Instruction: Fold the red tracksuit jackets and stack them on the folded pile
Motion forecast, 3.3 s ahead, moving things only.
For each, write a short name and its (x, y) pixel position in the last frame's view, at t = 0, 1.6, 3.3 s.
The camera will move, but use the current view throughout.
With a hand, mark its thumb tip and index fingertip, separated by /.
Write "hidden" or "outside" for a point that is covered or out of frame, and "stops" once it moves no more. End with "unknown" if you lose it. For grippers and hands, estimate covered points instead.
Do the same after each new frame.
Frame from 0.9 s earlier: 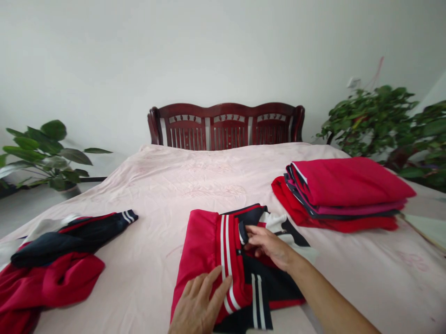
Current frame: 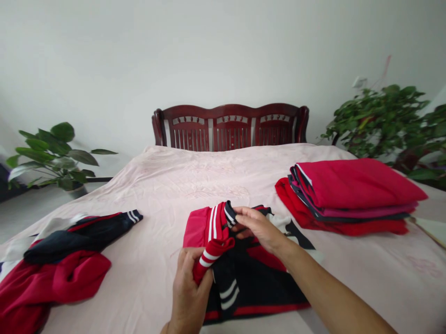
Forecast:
red tracksuit jacket with navy and white panels: (244, 263) (243, 263) (229, 261)
left hand: (203, 265)/(207, 256) (235, 316)/(245, 292) (248, 285)/(249, 253)
right hand: (236, 219)/(231, 216) (222, 248)/(222, 227) (254, 228)/(248, 224)

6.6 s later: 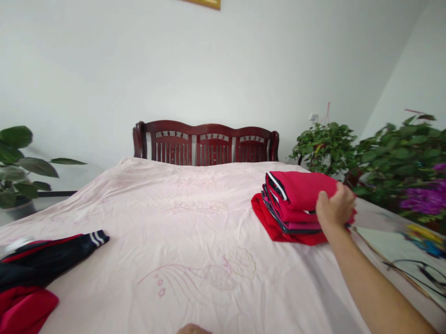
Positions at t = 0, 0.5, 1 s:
right hand: (320, 188)/(334, 180) (284, 189)/(286, 184) (232, 248)/(229, 237)

